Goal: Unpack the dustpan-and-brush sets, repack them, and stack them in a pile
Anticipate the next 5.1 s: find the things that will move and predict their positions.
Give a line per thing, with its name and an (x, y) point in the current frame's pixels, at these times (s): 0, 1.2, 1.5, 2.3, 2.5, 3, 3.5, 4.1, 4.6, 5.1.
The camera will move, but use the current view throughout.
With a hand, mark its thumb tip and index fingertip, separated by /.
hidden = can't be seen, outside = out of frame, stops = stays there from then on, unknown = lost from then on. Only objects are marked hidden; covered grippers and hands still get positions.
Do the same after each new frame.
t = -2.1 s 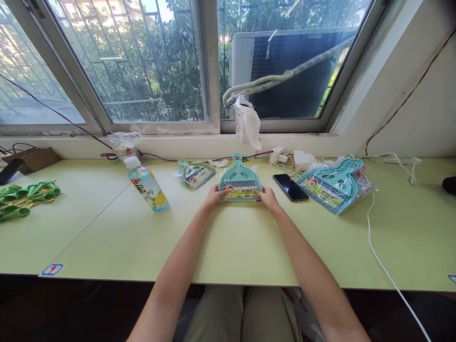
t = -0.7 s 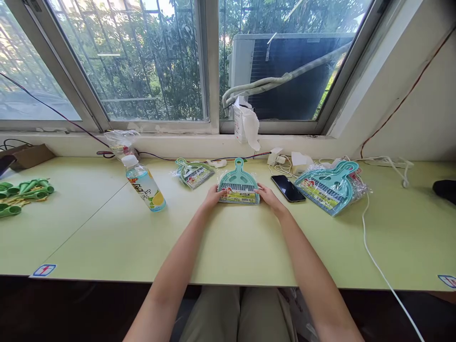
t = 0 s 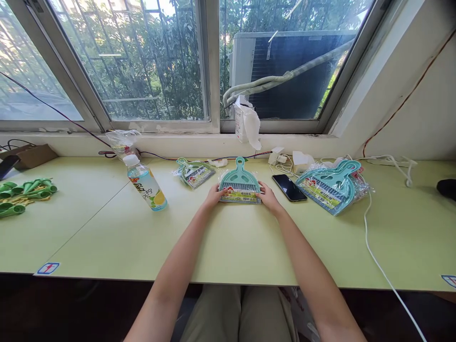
teal dustpan-and-brush set in clear wrap: (240, 184) (242, 182) (242, 182) (293, 164) (326, 178) (325, 180) (325, 180) (329, 181) (329, 182) (331, 184)
left hand: (230, 188)/(229, 187) (230, 193)/(230, 189) (229, 193)/(229, 189) (220, 181)/(222, 178) (224, 182)/(227, 184) (225, 184)/(228, 189) stops
right hand: (254, 192)/(256, 181) (254, 192)/(259, 179) (254, 193)/(257, 179) (303, 181)/(314, 170) (336, 195)/(352, 187) (333, 200)/(350, 191) (330, 200)/(347, 190) (329, 203)/(349, 197) (319, 195)/(319, 187) (303, 196)/(300, 188)

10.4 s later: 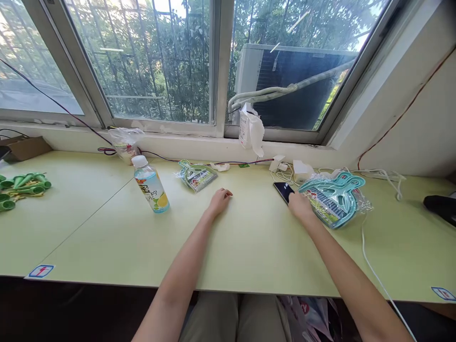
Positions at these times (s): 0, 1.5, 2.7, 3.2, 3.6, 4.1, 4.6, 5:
left hand: (229, 197)/(233, 197) (229, 197)/(233, 198) (229, 197)/(233, 197) (229, 196)/(233, 197) (229, 197)/(233, 197) (229, 197)/(233, 197) (229, 197)/(233, 197) (221, 193)/(225, 191)
right hand: (294, 201)/(291, 200) (298, 202)/(305, 201) (310, 200)/(307, 196) (349, 204)/(368, 206) (341, 202)/(352, 202) (335, 196)/(343, 193) (328, 195)/(342, 191) (326, 194)/(330, 186)

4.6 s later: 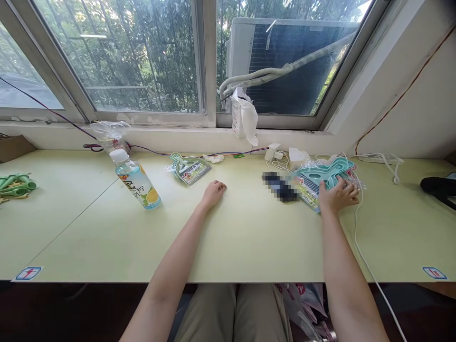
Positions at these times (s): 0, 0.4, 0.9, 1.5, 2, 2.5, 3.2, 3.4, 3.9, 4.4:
green dustpan: (190, 169) (190, 169) (190, 169) (191, 169) (190, 170) (224, 180) (222, 172) (224, 171) (230, 173) (230, 181)
green hand brush with gray bristles: (191, 170) (191, 170) (191, 170) (193, 170) (192, 171) (224, 181) (223, 173) (225, 172) (231, 175) (231, 183)
colorful label card: (195, 173) (195, 173) (195, 173) (198, 172) (199, 173) (220, 188) (225, 178) (227, 178) (233, 182) (233, 188)
clear plastic bag: (188, 169) (188, 169) (188, 169) (190, 169) (189, 170) (223, 180) (222, 172) (224, 171) (230, 173) (228, 183)
left hand: (222, 189)/(226, 189) (214, 185)/(218, 183) (192, 181)/(190, 177) (189, 179)/(179, 178) (196, 180)/(178, 178) unknown
right hand: (323, 182)/(337, 177) (321, 181)/(324, 173) (241, 198)/(236, 199) (227, 198)/(221, 199) (226, 200)/(220, 200) (229, 197)/(222, 186) (238, 188)/(237, 181) (240, 184)/(239, 181) (240, 184)/(242, 184) (239, 184)/(241, 183)

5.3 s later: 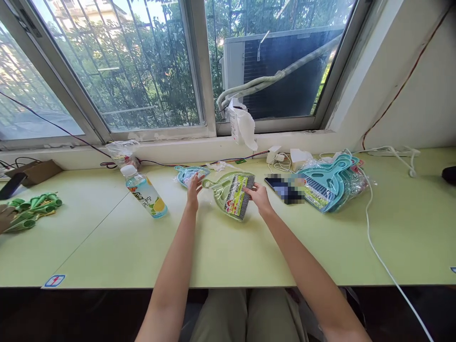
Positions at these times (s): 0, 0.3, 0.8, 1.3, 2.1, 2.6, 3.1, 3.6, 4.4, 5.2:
green dustpan: (231, 194) (231, 200) (246, 184) (238, 186) (219, 177) (239, 193) (225, 207) (219, 208) (219, 208) (224, 206)
green hand brush with gray bristles: (232, 195) (233, 200) (248, 186) (239, 188) (221, 181) (243, 192) (261, 195) (253, 208) (254, 207) (237, 210)
colorful label card: (237, 195) (239, 200) (251, 187) (240, 188) (255, 196) (268, 202) stops
clear plastic bag: (228, 195) (223, 202) (171, 181) (176, 187) stops
left hand: (200, 177)/(204, 175) (216, 188)/(213, 188) (182, 187)/(161, 188) (220, 184)/(224, 185) (209, 182)/(209, 179) (229, 187)/(231, 183) (217, 190)/(216, 196) (213, 194)/(215, 193) (214, 194)/(214, 193) (226, 191)/(229, 190)
right hand: (241, 189)/(243, 185) (239, 193)/(241, 187) (258, 184)/(260, 179) (250, 186)/(252, 183) (257, 184)/(260, 171) (243, 187)/(246, 186) (255, 180)/(256, 186) (249, 196)/(252, 203) (260, 196)/(260, 195) (240, 195)/(239, 194)

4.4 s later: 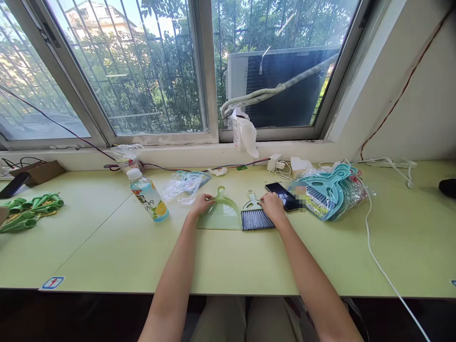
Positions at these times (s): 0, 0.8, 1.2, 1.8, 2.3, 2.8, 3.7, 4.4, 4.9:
green dustpan: (220, 213) (225, 211) (240, 219) (242, 221) (242, 215) (227, 194) (230, 196) (232, 197) (238, 201)
green hand brush with gray bristles: (255, 213) (238, 215) (240, 218) (242, 220) (242, 216) (228, 196) (230, 198) (232, 198) (239, 202)
colorful label card: (271, 207) (271, 207) (271, 207) (271, 207) (271, 207) (268, 217) (251, 232) (235, 210) (240, 206)
left hand: (216, 199)/(215, 198) (228, 196)/(231, 196) (238, 204)/(238, 207) (240, 206)/(235, 212) (236, 209)/(237, 207) (223, 194)/(219, 189) (224, 196)/(222, 193) (229, 198)/(225, 193) (235, 206)/(230, 196)
right hand: (261, 202)/(261, 202) (242, 201)/(241, 200) (241, 202)/(242, 194) (240, 207)/(243, 201) (260, 193)/(255, 191) (265, 204)/(261, 198) (255, 219)/(252, 214) (243, 200)/(245, 198) (250, 197)/(251, 198)

